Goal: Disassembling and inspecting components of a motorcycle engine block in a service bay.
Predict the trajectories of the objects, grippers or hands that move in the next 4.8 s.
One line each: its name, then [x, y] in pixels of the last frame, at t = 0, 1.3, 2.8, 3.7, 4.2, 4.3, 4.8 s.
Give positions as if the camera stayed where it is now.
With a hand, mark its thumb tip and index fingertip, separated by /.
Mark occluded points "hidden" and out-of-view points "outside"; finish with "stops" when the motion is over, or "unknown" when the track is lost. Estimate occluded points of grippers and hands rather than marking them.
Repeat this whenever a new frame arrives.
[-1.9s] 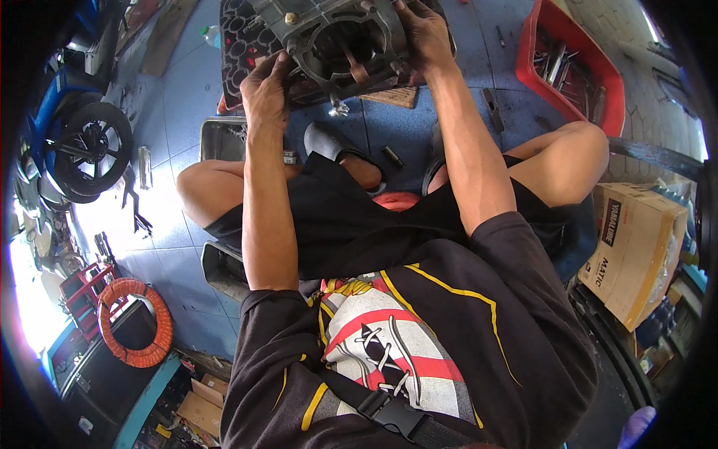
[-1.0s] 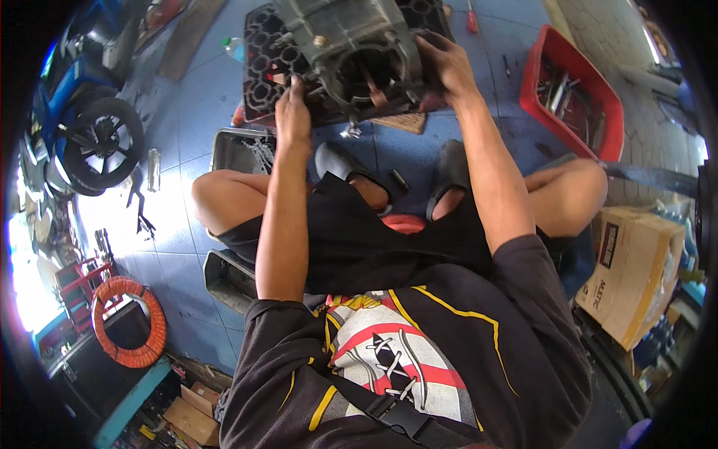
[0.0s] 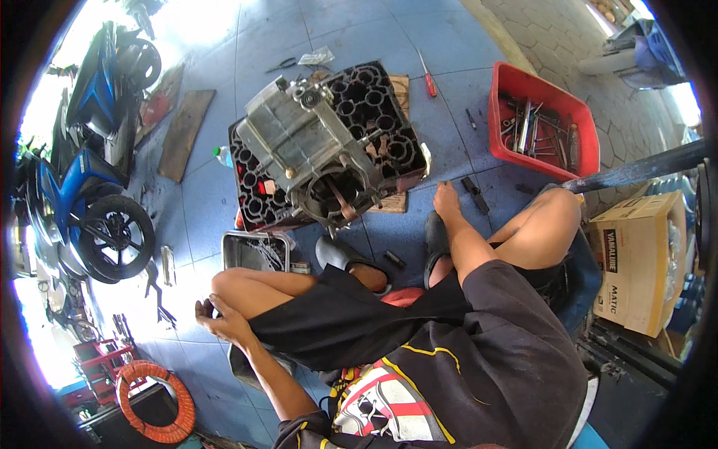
long dark socket: [395, 259] [395, 259] [383, 260] [393, 122] [377, 131] [375, 131] [392, 120]
small steel socket: [440, 184] [389, 118] [468, 145] stops
dark metal hammer head: [206, 309] [207, 291] [207, 313] [202, 297] stops
left hand: [209, 296]/[199, 302] [211, 279]/[205, 281] [210, 300]/[204, 306] [205, 284]/[199, 289] stops
right hand: [437, 192]/[441, 184] [392, 121]/[388, 117] [392, 270]/[383, 253] [379, 123]/[379, 120] [368, 138]/[362, 124] [366, 141]/[364, 124] [388, 122]/[384, 120]

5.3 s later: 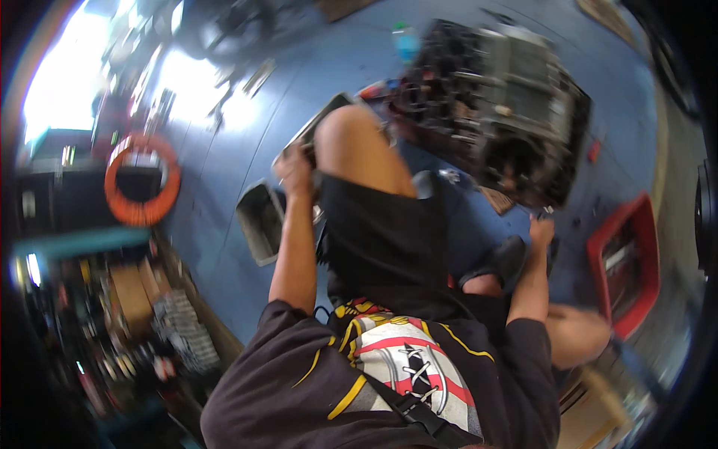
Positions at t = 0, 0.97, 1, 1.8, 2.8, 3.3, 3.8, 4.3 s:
grey engine crankcase: [518, 112] [518, 112] [518, 112] [518, 112] [521, 89] stops
long chrome tube: [632, 262] [632, 262] [632, 262] [629, 257] [609, 215] [588, 198] [571, 173] [567, 163]
long dark socket: [543, 213] [522, 216] stops
dark metal hammer head: hidden hidden hidden [362, 99] [647, 292] [628, 272] [612, 243] [607, 227]
left hand: [299, 141]/[302, 142] [348, 184]/[353, 185] [344, 173]/[350, 174] [403, 113]/[388, 86] [518, 140]/[511, 100] [508, 127]/[508, 87] [520, 133]/[518, 89] [610, 218]/[611, 208]
right hand: [533, 214]/[546, 222] [648, 255]/[648, 245] [648, 276]/[650, 267] [628, 266]/[622, 271] [665, 269]/[654, 262] [650, 251]/[637, 247] [627, 218]/[618, 225] [630, 219]/[618, 211]

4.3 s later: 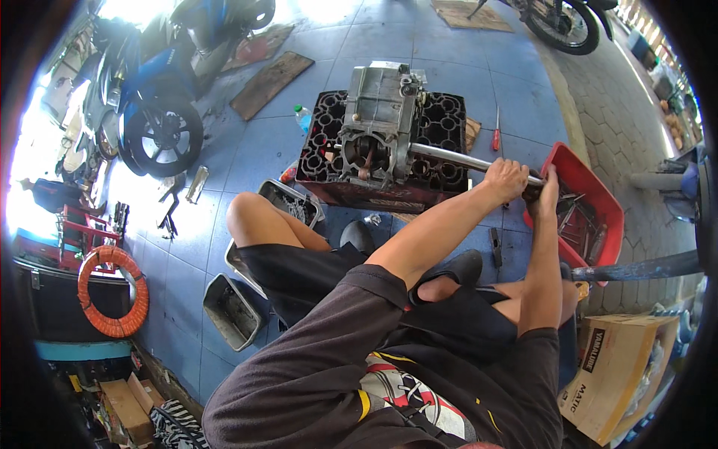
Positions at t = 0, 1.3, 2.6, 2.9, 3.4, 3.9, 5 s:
grey engine crankcase: [379, 121] [379, 121] [379, 121] [379, 121] [379, 121] [379, 121] [413, 121]
long chrome tube: [473, 163] [483, 169] [464, 173] [473, 165] [524, 220] [520, 195] [491, 242]
dark metal hammer head: [532, 192] [584, 205] [609, 229] [560, 192] [547, 205] hidden hidden
left hand: [524, 181]/[522, 173] [536, 191]/[525, 174] [524, 177]/[518, 176] [525, 177]/[518, 178] [567, 217]/[563, 215] [523, 194]/[516, 187] [358, 139]/[365, 134]
right hand: [549, 171]/[536, 173] [578, 205]/[575, 206] [612, 231]/[602, 233] [582, 208]/[572, 209] [546, 214]/[534, 214] [518, 204]/[519, 201] [497, 203]/[505, 205]

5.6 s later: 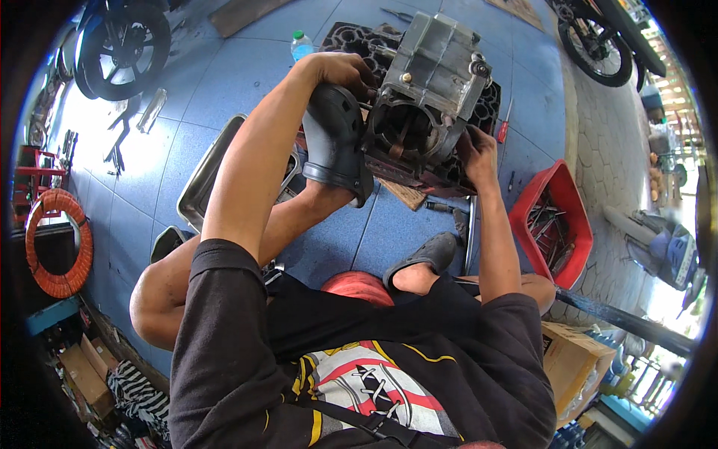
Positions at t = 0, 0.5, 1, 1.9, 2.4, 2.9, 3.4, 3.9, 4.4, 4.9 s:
grey engine crankcase: [429, 90] [431, 87] [425, 92] [408, 93] [411, 90] [426, 92] [428, 80] [429, 109] [435, 102] [437, 94]
left hand: [363, 95]/[370, 87] [367, 95]/[375, 84] [379, 91]/[364, 91] [352, 96]/[355, 93] [371, 85]/[363, 103] [378, 91]/[371, 104] [371, 86]/[372, 81] [376, 92]/[371, 99] [379, 88]/[377, 101] [378, 95]/[382, 91]
right hand: [459, 129]/[455, 132] [458, 139]/[455, 124] [450, 133]/[448, 139] [433, 125]/[431, 128] [443, 126]/[440, 131] [448, 145]/[446, 133] [477, 143]/[486, 138] [384, 172]/[404, 156] [399, 139]/[417, 132] [397, 136]/[413, 130]

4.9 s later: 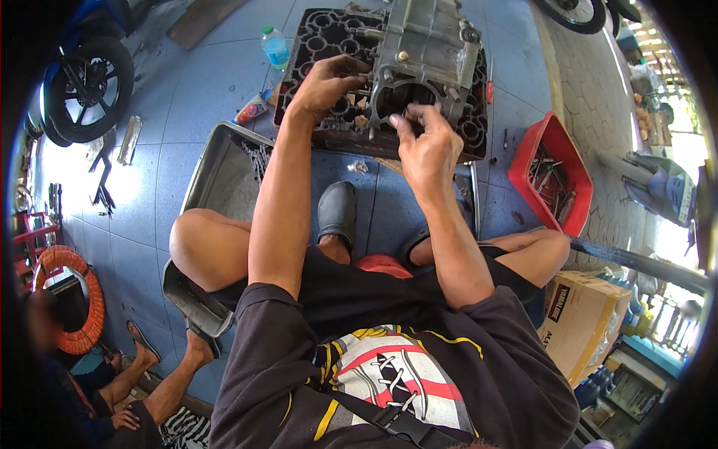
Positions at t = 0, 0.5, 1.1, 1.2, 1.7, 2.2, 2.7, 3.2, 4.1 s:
grey engine crankcase: [424, 65] [427, 60] [432, 56] [432, 54] [410, 63] [401, 64] [421, 61] [426, 63] [421, 66]
left hand: [366, 76]/[368, 71] [369, 78]/[367, 75] [374, 68]/[363, 79] [374, 64]/[363, 68] [360, 68]/[350, 91] [354, 70]/[350, 82] [362, 61]/[344, 87] [368, 75]/[367, 69] [363, 76]/[365, 70]
right hand: [397, 115]/[412, 107] [412, 100]/[422, 98] [406, 115]/[415, 109] [411, 115]/[420, 110] [397, 116]/[405, 108] [400, 122]/[412, 116] [410, 116]/[418, 115] [412, 114]/[423, 114] [414, 116]/[424, 117]

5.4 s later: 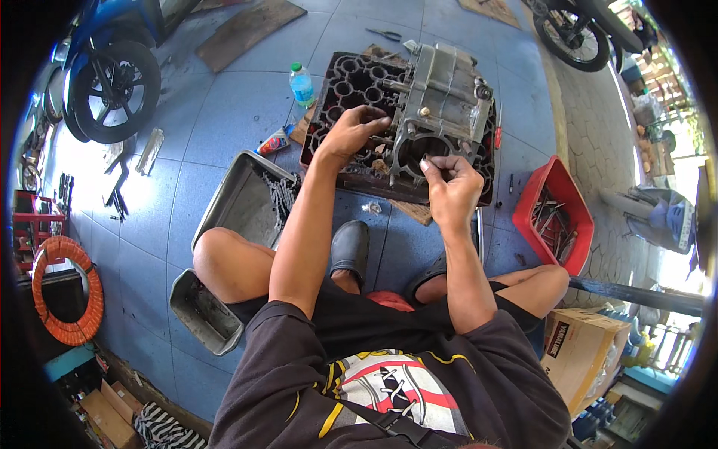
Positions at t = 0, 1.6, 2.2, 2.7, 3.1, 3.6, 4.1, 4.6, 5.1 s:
grey engine crankcase: [440, 114] [420, 102] [435, 114] [431, 103] [431, 108] [422, 107] [408, 104] [416, 102] [417, 99]
left hand: [388, 112]/[385, 123] [371, 113]/[366, 131] [386, 124]/[384, 131] [381, 113]/[382, 121] [385, 114]/[384, 121] [378, 111]/[369, 128] [371, 114]/[362, 118] [371, 116]/[372, 121] [369, 120]/[372, 117]
right hand: [428, 164]/[436, 165] [418, 168]/[424, 168] [421, 172]/[427, 167] [421, 154]/[428, 149] [421, 159]/[425, 156] [418, 172]/[421, 168] [417, 165]/[422, 163] [412, 168]/[418, 165] [413, 154]/[419, 152]

